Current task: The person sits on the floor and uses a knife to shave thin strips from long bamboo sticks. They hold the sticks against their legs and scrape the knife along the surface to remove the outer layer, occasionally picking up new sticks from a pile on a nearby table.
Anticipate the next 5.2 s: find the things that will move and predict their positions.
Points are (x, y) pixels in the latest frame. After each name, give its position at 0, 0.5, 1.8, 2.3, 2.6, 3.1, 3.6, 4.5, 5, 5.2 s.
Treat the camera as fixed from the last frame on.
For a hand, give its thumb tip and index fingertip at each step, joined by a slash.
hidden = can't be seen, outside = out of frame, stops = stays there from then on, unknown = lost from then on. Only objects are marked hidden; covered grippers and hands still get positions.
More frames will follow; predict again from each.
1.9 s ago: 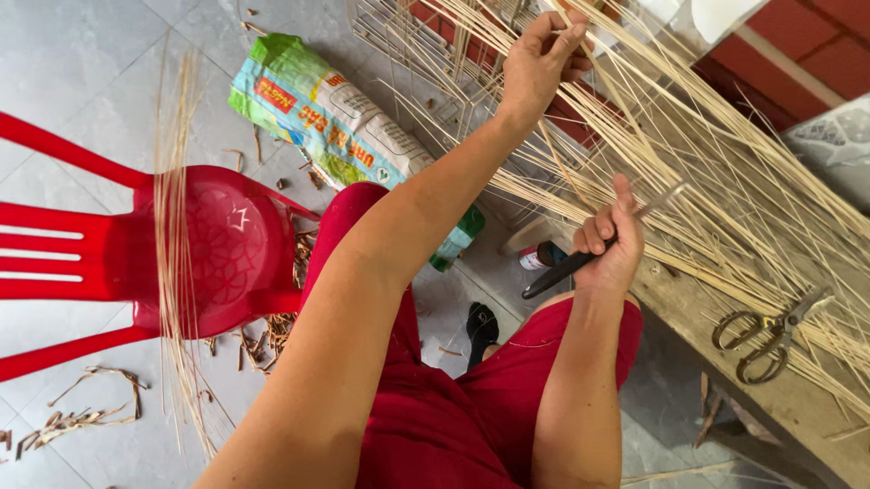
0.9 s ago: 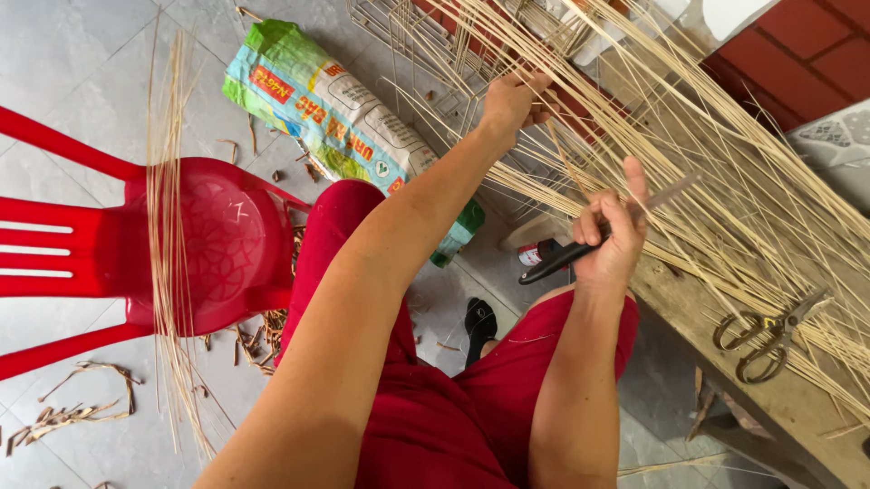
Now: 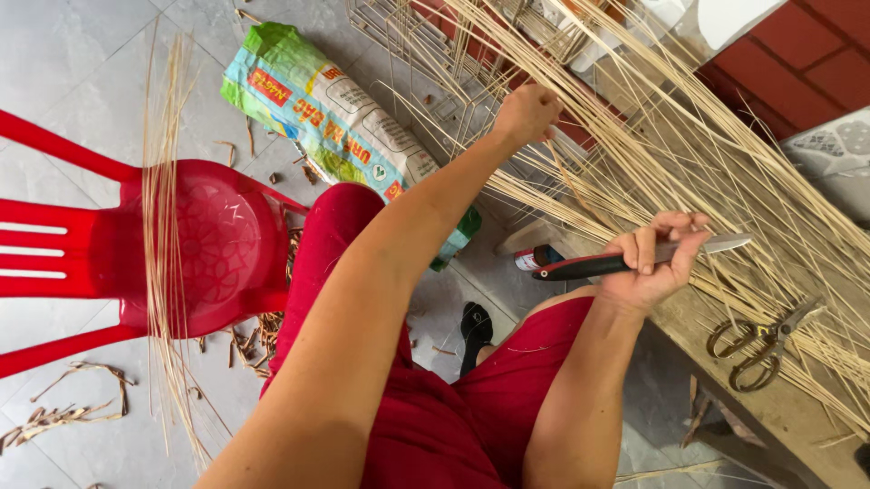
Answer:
black-handled knife: (642, 257) (650, 256) (521, 269) (473, 339) (475, 341) (507, 346) (482, 350) (473, 348) stops
long bamboo strip: (612, 170) (589, 223) (472, 213) (446, 227) (452, 236) (453, 280) (460, 292) stops
left hand: (560, 104)/(560, 109) (483, 204)/(490, 197) (469, 229)/(476, 212) (454, 248)/(459, 206) (452, 250)/(457, 214) (457, 296)/(462, 251) (458, 308)/(471, 263) (456, 310)/(467, 269) (453, 298)/(465, 264) (454, 294)/(466, 263)
right hand: (711, 234)/(692, 231) (719, 235)/(705, 238) (502, 216)/(498, 213) (480, 286)/(455, 282) (484, 305)/(462, 294) (524, 336)/(530, 263) (495, 357)/(507, 266) (484, 353)/(497, 268) stops

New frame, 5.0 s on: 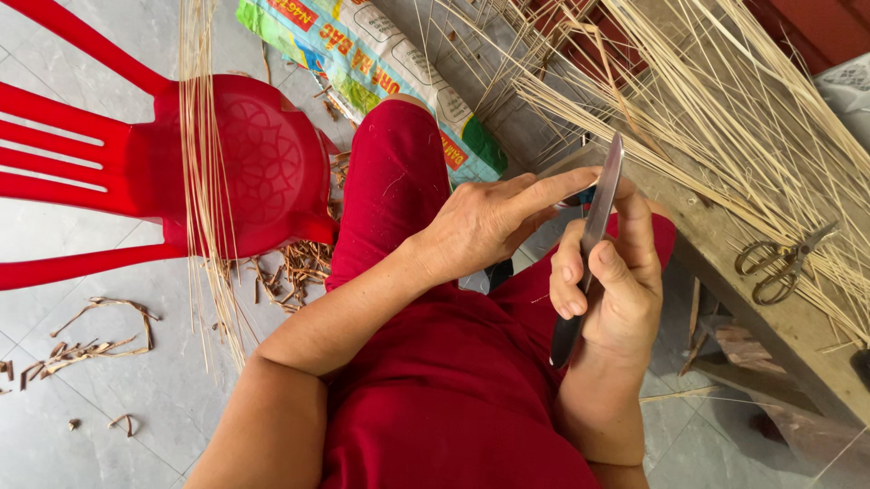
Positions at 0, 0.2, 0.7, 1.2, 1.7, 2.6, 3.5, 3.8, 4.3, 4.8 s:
black-handled knife: (589, 250) (588, 249) (585, 247) (577, 248) (559, 240) (524, 243) (485, 192) (506, 167) (527, 187) (545, 186)
long bamboo strip: (560, 204) (560, 204) (557, 202) (559, 189) (551, 182) (493, 135) (467, 143) (505, 122) (532, 149) (531, 153)
left hand: (548, 214)/(587, 165) (548, 210)/(587, 165) (535, 204)/(585, 163) (534, 190)/(578, 156) (543, 188)/(543, 175) (473, 162)/(469, 184) (412, 339)/(396, 360) (382, 326)/(389, 314) (495, 201)/(506, 170) (417, 238)/(439, 207)
right hand: (610, 247)/(613, 173) (609, 247)/(611, 173) (608, 241)/(608, 165) (602, 238)/(604, 165) (579, 227)/(578, 168) (515, 228)/(514, 181) (475, 194)/(464, 141) (490, 169)/(495, 110) (509, 181)/(531, 130) (534, 172)/(544, 129)

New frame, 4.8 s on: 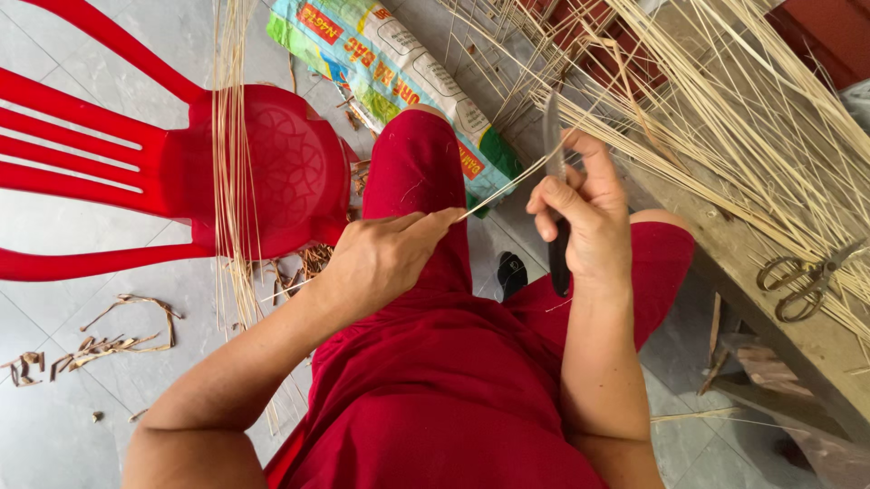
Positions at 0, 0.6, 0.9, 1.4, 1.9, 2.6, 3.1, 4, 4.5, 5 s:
black-handled knife: (556, 193) (548, 226) (544, 228) (617, 206) (559, 229) (631, 215) (605, 223) (714, 223) (787, 249) (830, 299)
long bamboo strip: (544, 160) (570, 163) (556, 182) (554, 207) (558, 194) (546, 218) (567, 209) (573, 219) (582, 219) (579, 244)
left hand: (430, 239)/(453, 210) (509, 239)/(518, 184) (504, 223)/(521, 195) (446, 267)/(463, 244) (530, 227)/(545, 192) (448, 257)/(470, 230) (516, 236)/(536, 220) (438, 258)/(453, 249) (413, 238)/(430, 230) (446, 245)/(463, 240)
right hand: (546, 179)/(556, 138) (533, 210)/(554, 168) (535, 218)/(549, 176) (608, 184)/(630, 149) (544, 217)/(562, 179) (626, 192)/(649, 165) (597, 203)/(613, 173) (723, 192)/(745, 175) (803, 219)/(825, 208) (869, 276)/outside

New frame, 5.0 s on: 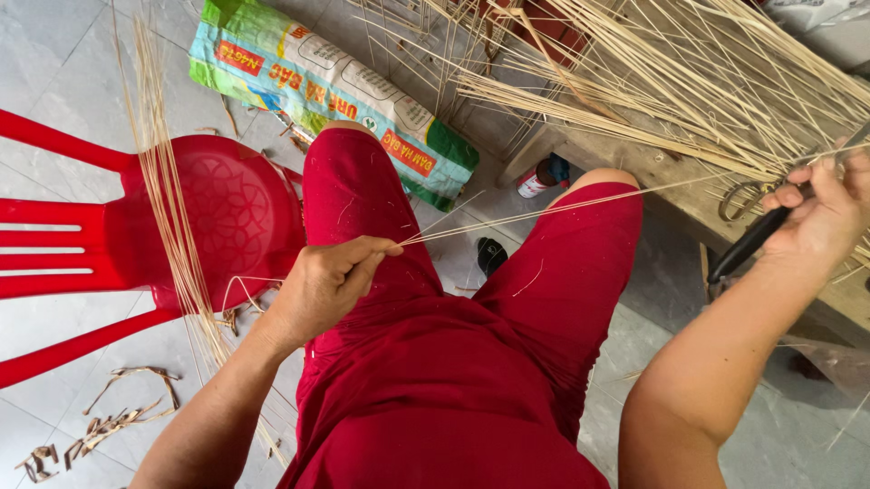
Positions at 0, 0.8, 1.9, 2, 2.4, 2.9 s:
black-handled knife: (788, 201) (605, 209) (650, 203) (700, 210) (827, 283) (797, 239)
long bamboo strip: (517, 217) (539, 119) (576, 113) (576, 109) (573, 114) (566, 143)
thin split bamboo strip: hidden hidden (531, 214) (535, 227) (578, 250) (608, 201)
left hand: (377, 256)/(393, 246) (468, 190)/(483, 190) (498, 179)/(508, 178) (502, 173)/(512, 171) (523, 166)/(517, 128) (539, 228)/(553, 234)
right hand: (821, 168)/(842, 150) (600, 176)/(580, 164) (639, 169)/(636, 182) (707, 173)/(696, 187) outside/(867, 252) (843, 186)/(834, 183)

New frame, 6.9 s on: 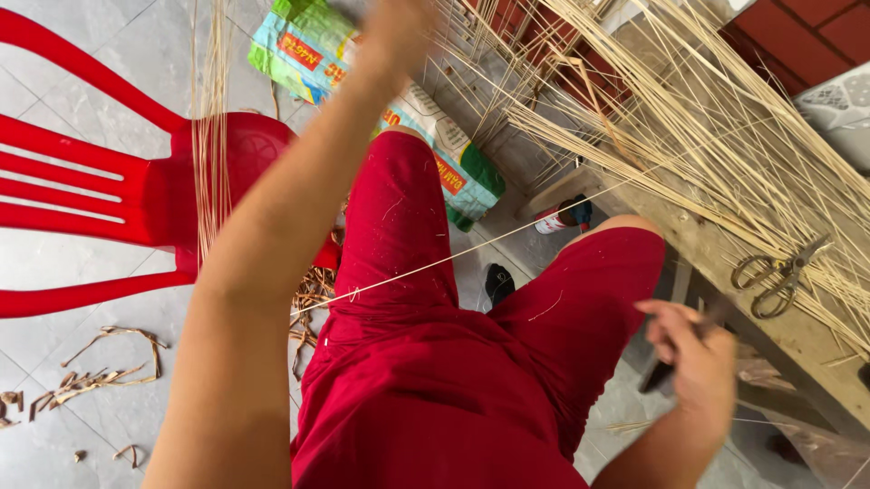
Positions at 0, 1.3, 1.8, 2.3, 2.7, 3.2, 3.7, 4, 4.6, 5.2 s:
black-handled knife: (691, 342) (765, 253) (790, 263) (800, 263) (656, 251) (519, 264) (573, 236) (566, 242) (561, 266) (570, 269)
long bamboo strip: hidden (442, 163) (424, 183) (405, 204) (390, 222) (491, 209) (535, 184) (527, 192) (522, 224) (516, 228)
left hand: (457, 4)/outside (278, 203)/(304, 187) unknown
right hand: (666, 311)/(649, 310) (807, 218)/(787, 211) (842, 229)/(823, 222) (856, 228)/(827, 208) (701, 221)/(628, 200) (510, 267)/(523, 201) (553, 228)/(559, 195) (573, 217)/(569, 187) (568, 246)/(555, 209) (568, 249)/(575, 211)

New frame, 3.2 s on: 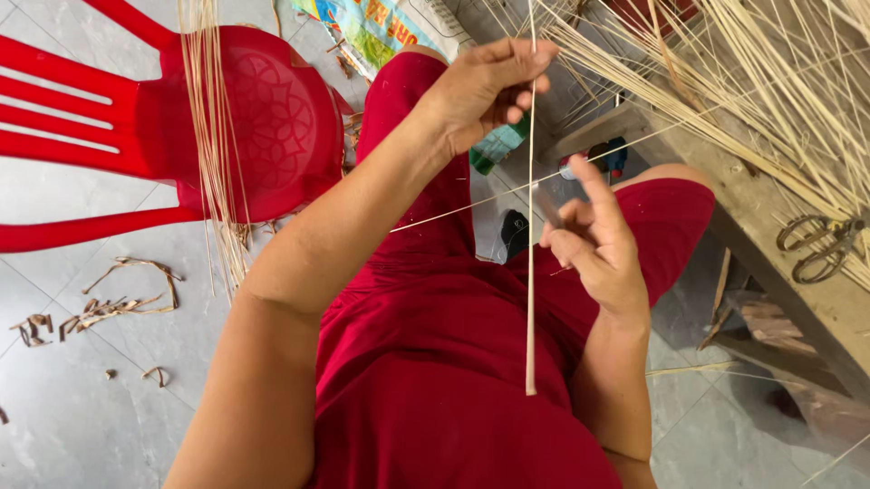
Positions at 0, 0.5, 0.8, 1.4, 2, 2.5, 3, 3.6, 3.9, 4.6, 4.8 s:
black-handled knife: (560, 231) (627, 203) (618, 209) (608, 237) (618, 242) (620, 229) (672, 226) (741, 246) (610, 245) (761, 241) (700, 226)
long bamboo strip: (531, 163) (583, 139) (574, 153) (566, 185) (569, 188) (568, 196) (554, 197) (544, 192) (561, 183) (576, 136) (610, 123)
left hand: (539, 56)/(552, 54) (561, 114)/(557, 130) (579, 152)/(577, 130) (561, 199)/(570, 186) (549, 199)/(556, 194) (555, 207)/(564, 199) (534, 205)/(543, 199) (523, 200)/(533, 194) (541, 190)/(551, 183) (554, 142)/(561, 137) (594, 132)/(602, 125)
right hand: (549, 234)/(575, 158) (604, 192)/(617, 154) (632, 182)/(632, 145) (620, 215)/(610, 171) (620, 218)/(634, 174) (612, 207)/(622, 184) (674, 202)/(681, 185) (764, 214)/(779, 196) (607, 231)/(628, 177) (806, 203)/(819, 175) (706, 210)/(736, 155)

